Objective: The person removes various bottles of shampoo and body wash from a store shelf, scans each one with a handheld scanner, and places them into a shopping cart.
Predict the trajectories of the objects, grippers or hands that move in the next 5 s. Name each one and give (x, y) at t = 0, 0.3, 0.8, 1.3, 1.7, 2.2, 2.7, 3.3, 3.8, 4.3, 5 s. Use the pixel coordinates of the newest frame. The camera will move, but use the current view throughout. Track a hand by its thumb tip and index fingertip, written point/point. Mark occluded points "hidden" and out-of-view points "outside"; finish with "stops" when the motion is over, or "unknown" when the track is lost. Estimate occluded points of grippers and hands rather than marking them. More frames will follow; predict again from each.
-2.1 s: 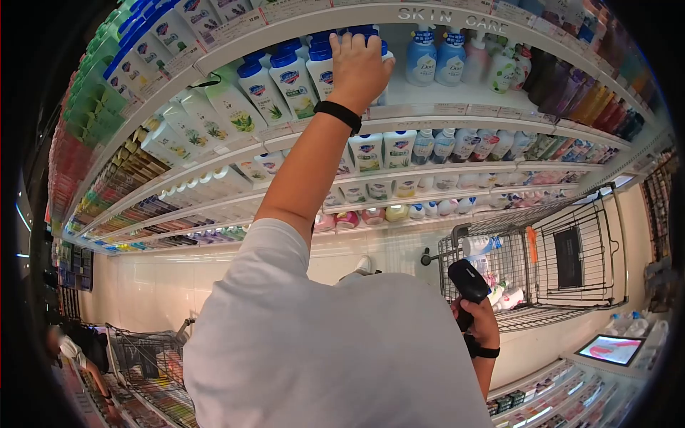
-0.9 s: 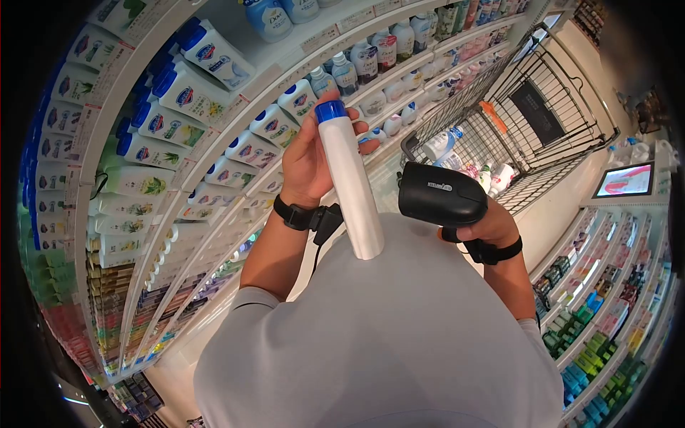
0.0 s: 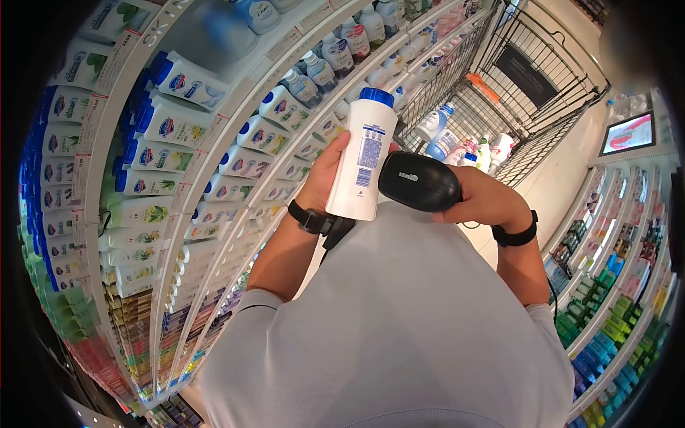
black handheld barcode scanner: (420, 182) (419, 190) (435, 199) (543, 208) (520, 280) (517, 285) (554, 165) (490, 150) (494, 159) (498, 146) (478, 187)
white body wash bottle with blue cap: (362, 155) (372, 156) (400, 155) (461, 139) (460, 141) (451, 162) stops
white blue-capped bottle with pale floral label: (173, 124) (173, 124) (173, 124) (173, 124) (173, 124) (173, 124) (173, 124) (173, 124) (174, 117) (182, 122) (379, 163)
left hand: (344, 132)/(383, 131) (356, 131)/(395, 132) (389, 132)/(420, 141) (474, 141)/(466, 127) (458, 162)/(451, 127) (446, 169)/(446, 156) (359, 126)/(350, 117) (159, 121)/(125, 135) (165, 105)/(132, 122) (138, 137)/(99, 150) (373, 141)/(401, 134)
right hand: (439, 220)/(419, 187) (438, 227)/(422, 197) (452, 234)/(441, 210) (538, 218)/(534, 220) (515, 287)/(511, 289) (511, 289)/(508, 290) (548, 177)/(544, 177) (491, 164)/(486, 162) (493, 175)/(489, 173) (500, 165)/(492, 159) (488, 223)/(474, 191)

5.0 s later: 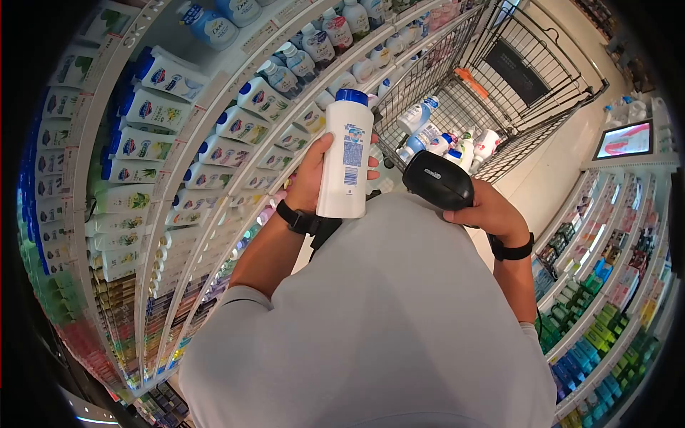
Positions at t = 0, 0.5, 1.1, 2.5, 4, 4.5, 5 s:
black handheld barcode scanner: (439, 181) (423, 187) (416, 191) (487, 222) hidden hidden hidden
white blue-capped bottle with pale floral label: (346, 154) (372, 149) (370, 154) (422, 127) (406, 130) stops
left hand: (328, 133)/(363, 126) (363, 140)/(388, 139) (362, 150)/(380, 139) (418, 138)/(414, 111) (122, 135)/outside (88, 189)/(103, 94) (91, 208)/(83, 152)
right hand: (447, 218)/(435, 185) (435, 223)/(423, 192) (428, 226)/(415, 197) (473, 230)/(471, 232) (617, 295)/(628, 272) (592, 262)/(604, 242) (612, 286)/(622, 266)

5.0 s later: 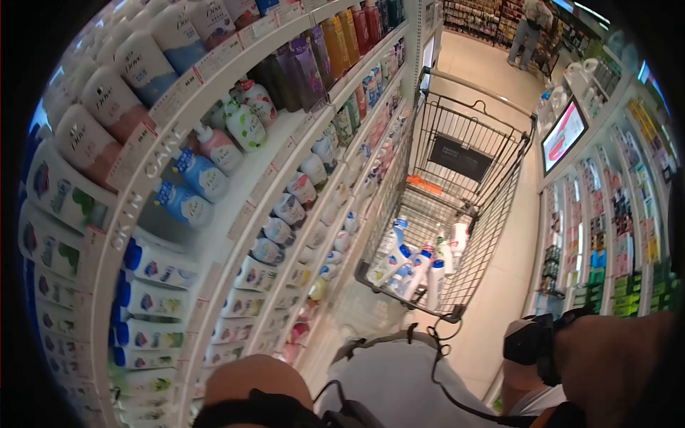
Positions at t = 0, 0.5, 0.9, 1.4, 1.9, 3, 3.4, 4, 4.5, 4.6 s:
black handheld barcode scanner: hidden outside (573, 425) outside (576, 410) (524, 389) (392, 329) (350, 322) (339, 331) (329, 338)
white blue-capped bottle with yellow flower and green label: (152, 336) (152, 336) (152, 336) (152, 336) (152, 336) (152, 336) (151, 334) (155, 334) (174, 379) (214, 373)
right hand: (598, 332)/(601, 314) (605, 329)/(608, 314) (614, 330)/(616, 317) (631, 343)/(632, 329) (634, 361)/(636, 346) (578, 427)/(576, 414) (421, 380)/(376, 338) (368, 352)/(346, 322) (359, 362)/(332, 327) (352, 368)/(323, 336)

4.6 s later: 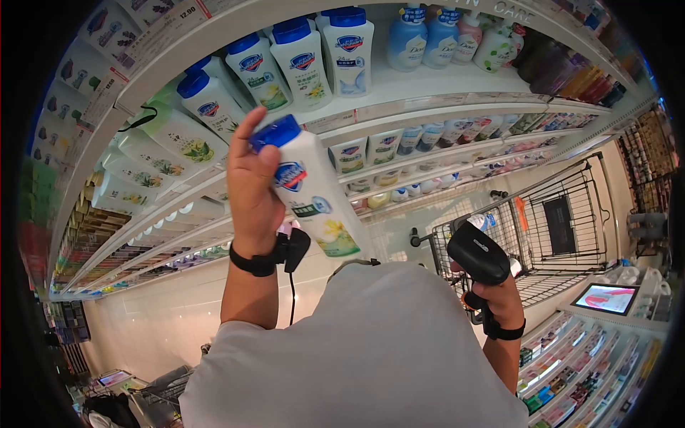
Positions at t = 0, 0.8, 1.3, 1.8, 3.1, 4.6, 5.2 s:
black handheld barcode scanner: (478, 254) (451, 259) (443, 265) (442, 266) (427, 275) (488, 333) (481, 357)
white blue-capped bottle with yellow flower and green label: (310, 189) (380, 223) (388, 210) (390, 208) (369, 223) (492, 239) (461, 241)
left hand: (271, 150)/(260, 110) (380, 213)/(392, 208) (382, 197)/(396, 198) (386, 192)/(401, 193) (351, 181)/(404, 192) (519, 252)/(519, 229) (475, 255)/(476, 234)
right hand: (475, 292)/(468, 247) (450, 296)/(446, 271) (445, 299)/(444, 269) (443, 301)/(442, 271) (432, 309)/(429, 277) (479, 348)/(480, 338) (475, 368)/(474, 362)

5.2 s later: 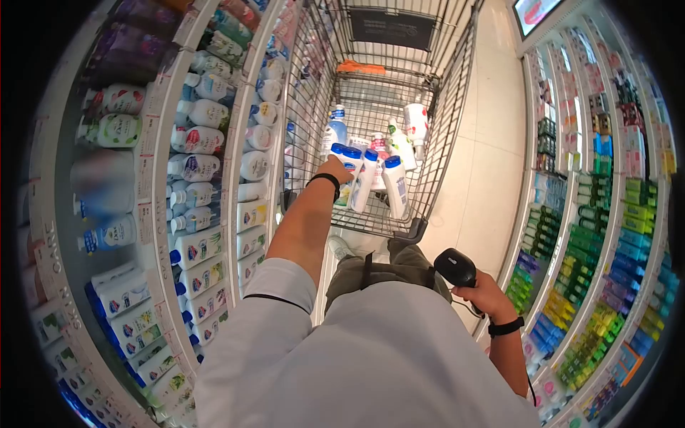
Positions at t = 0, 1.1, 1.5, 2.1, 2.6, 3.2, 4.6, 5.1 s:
black handheld barcode scanner: (456, 269) (295, 292) (297, 296) (236, 365) (254, 379) (267, 369) (389, 257) (348, 245)
white blue-capped bottle with aloe label: (163, 392) (152, 379) (153, 388) (205, 396) (238, 359) (242, 333) (366, 174) hidden
metal wire shopping cart: (377, 102) (377, 102) (377, 102) (377, 102) (377, 102) (377, 102) (377, 110) (360, 112)
left hand: (352, 179)/(332, 163) (143, 376)/(130, 382) (149, 378)/(141, 391) (182, 410)/(166, 383) (218, 378)/(227, 354) (221, 354)/(236, 327) (380, 186)/(365, 157) (280, 318)/(272, 308)
right hand: (454, 292)/(454, 280) (307, 310)/(308, 298) (313, 313)/(313, 302) (268, 390)/(237, 360) (278, 402)/(264, 379) (288, 391)/(280, 367) (401, 276)/(402, 257) (358, 264)/(361, 244)

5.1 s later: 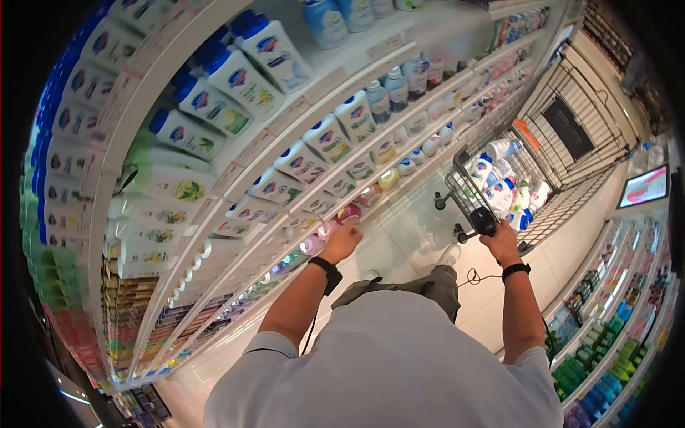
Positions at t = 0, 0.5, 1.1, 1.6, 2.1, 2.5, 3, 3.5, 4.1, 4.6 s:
black handheld barcode scanner: (483, 221) (434, 235) (368, 287) (348, 309) (350, 321) (352, 327) (306, 342) (215, 374) (233, 357) (227, 358)
white bottle with light green cap: (169, 181) (169, 181) (169, 181) (175, 178) (185, 175) (178, 187) (193, 272) (244, 299) (237, 293) (242, 291)
metal wire shopping cart: (535, 155) (499, 173) (457, 222) (434, 240) (441, 249) (447, 250) (412, 266) stops
left hand: (360, 236)/(358, 223) (282, 340)/(281, 341) (218, 279)/(213, 265) (138, 209)/(112, 189) (145, 201)/(129, 186) (147, 231)/(128, 219) (119, 290)/(115, 268) (181, 296)/(208, 290) (190, 301)/(209, 299) (194, 298)/(221, 295)
right hand: (482, 239)/(489, 229) (432, 253)/(443, 244) (366, 305)/(377, 296) (347, 326)/(357, 318) (349, 337)/(361, 329) (352, 343)/(363, 334) (303, 366)/(306, 337) (225, 397)/(208, 358) (239, 380)/(238, 359) (235, 381)/(232, 361)

